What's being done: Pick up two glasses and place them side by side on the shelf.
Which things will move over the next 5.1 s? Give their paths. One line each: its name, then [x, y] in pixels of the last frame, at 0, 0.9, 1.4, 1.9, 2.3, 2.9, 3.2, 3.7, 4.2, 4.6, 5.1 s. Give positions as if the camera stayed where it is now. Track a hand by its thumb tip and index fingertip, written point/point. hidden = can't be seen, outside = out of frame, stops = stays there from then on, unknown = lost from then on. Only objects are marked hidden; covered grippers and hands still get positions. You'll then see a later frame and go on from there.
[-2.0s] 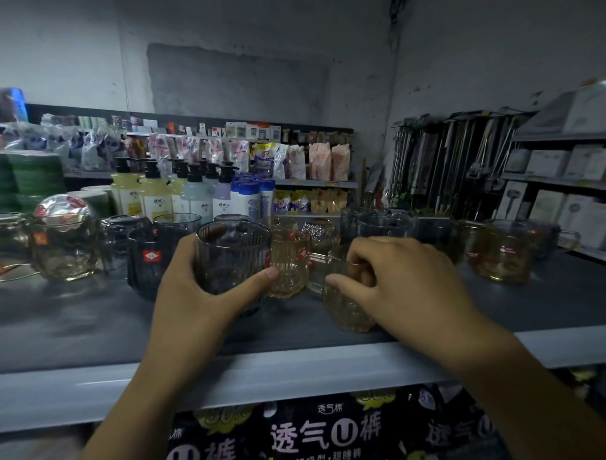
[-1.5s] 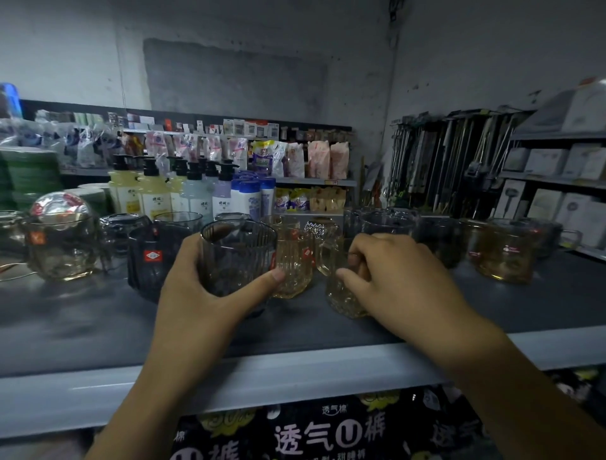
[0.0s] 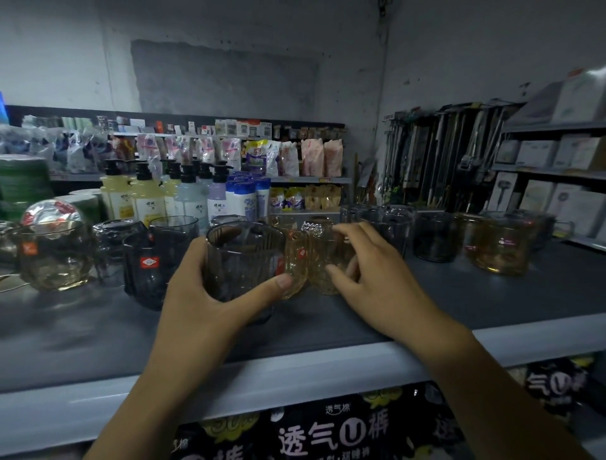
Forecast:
smoky ribbed round glass mug: [246, 268] outside [603, 250] [580, 247] [568, 243] [572, 242] [573, 241] [573, 241] hidden hidden hidden
amber textured glass mug: [331, 261] [276, 257] [276, 257] [276, 257] [276, 257] [276, 257] [276, 257] hidden hidden hidden hidden
left hand: [294, 288]/[251, 234] outside outside/[600, 232] outside/[568, 230] [600, 249]/[566, 232] [589, 255]/[573, 237] outside outside outside unknown
right hand: [326, 264]/[328, 229] outside outside outside [600, 256]/[602, 250] [605, 257]/[600, 256] outside outside outside unknown

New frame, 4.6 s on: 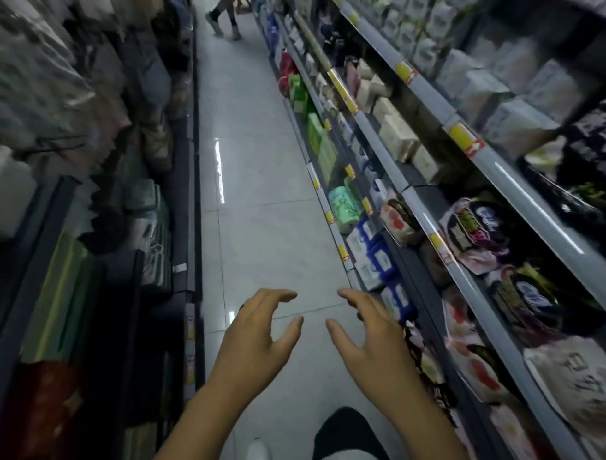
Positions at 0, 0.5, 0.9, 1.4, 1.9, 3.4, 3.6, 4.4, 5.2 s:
left hand: [301, 320]/[298, 296] [244, 140]/[241, 129] [222, 93]/[220, 86] [243, 36]/[245, 32] outside outside outside outside outside
right hand: [331, 322]/[335, 291] [270, 158]/[273, 148] [250, 101]/[254, 96] [267, 43]/[274, 42] outside outside outside outside outside

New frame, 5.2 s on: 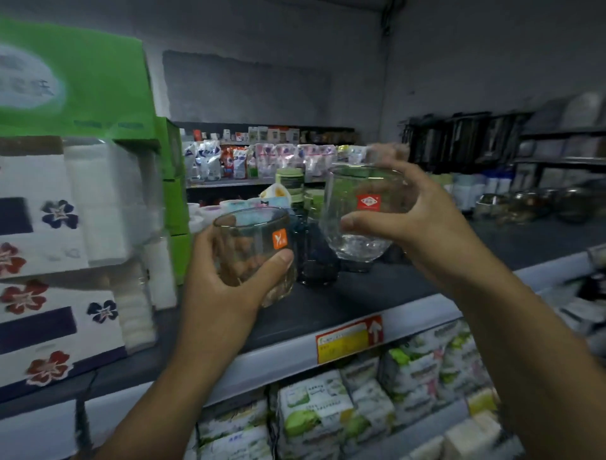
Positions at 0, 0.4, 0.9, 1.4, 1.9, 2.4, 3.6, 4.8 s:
amber glass tumbler with orange sticker: [256, 256] [372, 250] outside outside [604, 211] [558, 206] [530, 219] [526, 216]
clear glass tumbler with red sticker: [363, 212] [561, 254] outside outside outside outside outside outside
left hand: [289, 260]/[251, 221] [437, 255]/[381, 220] outside outside outside outside/[576, 190] [578, 216]/[543, 202] outside
right hand: [336, 227]/[364, 166] [556, 240]/[516, 233] outside outside outside outside outside outside

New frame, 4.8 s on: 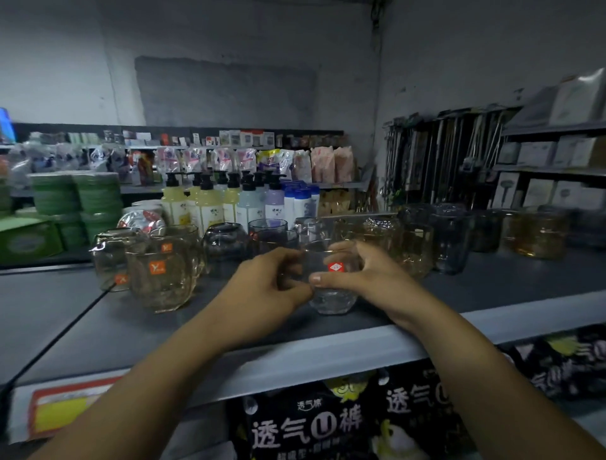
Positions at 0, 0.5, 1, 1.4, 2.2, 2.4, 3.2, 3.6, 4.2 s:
clear glass tumbler with red sticker: [330, 279] [335, 275] [329, 261] [322, 254] [321, 252] [322, 253] [316, 251] stops
left hand: [309, 285]/[311, 259] [319, 302]/[311, 282] [345, 278]/[315, 253] [331, 277]/[312, 250] [326, 284]/[318, 258] [331, 289]/[322, 259] outside outside outside
right hand: [312, 283]/[325, 255] [372, 290]/[360, 255] [347, 273]/[349, 245] [340, 275]/[342, 252] [340, 280]/[333, 250] [337, 280]/[331, 250] outside/[4, 284] outside outside

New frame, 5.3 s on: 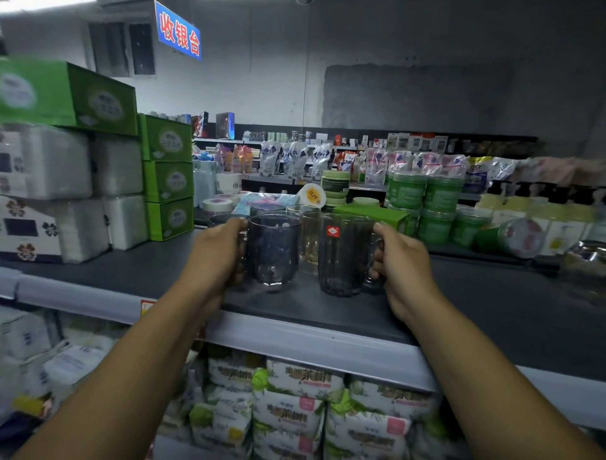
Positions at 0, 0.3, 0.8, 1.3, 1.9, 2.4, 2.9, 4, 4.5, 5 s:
smoky smooth glass mug: [273, 249] [306, 240] outside hidden hidden outside outside outside outside outside
tall smoky ribbed glass mug with red sticker: [344, 254] [415, 242] outside hidden hidden outside outside outside outside outside
left hand: [246, 222]/[241, 240] [262, 211]/[248, 239] outside unknown
right hand: [375, 227]/[379, 244] [467, 218]/[481, 241] unknown

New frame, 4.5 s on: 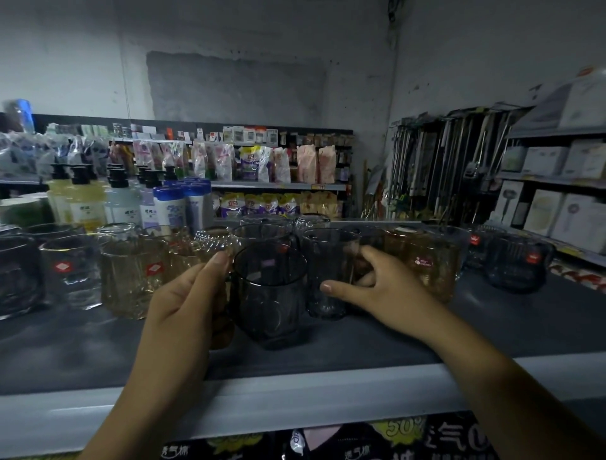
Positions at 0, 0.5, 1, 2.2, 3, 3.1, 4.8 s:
smoky smooth glass mug: [311, 295] [346, 298] outside outside [598, 267] [584, 262] hidden
tall smoky ribbed glass mug with red sticker: [330, 272] [315, 271] [299, 269] [299, 269] [299, 269] [299, 269] hidden
right hand: [322, 286]/[334, 258] [418, 283]/[416, 258] outside outside outside [605, 258]/[599, 241] outside

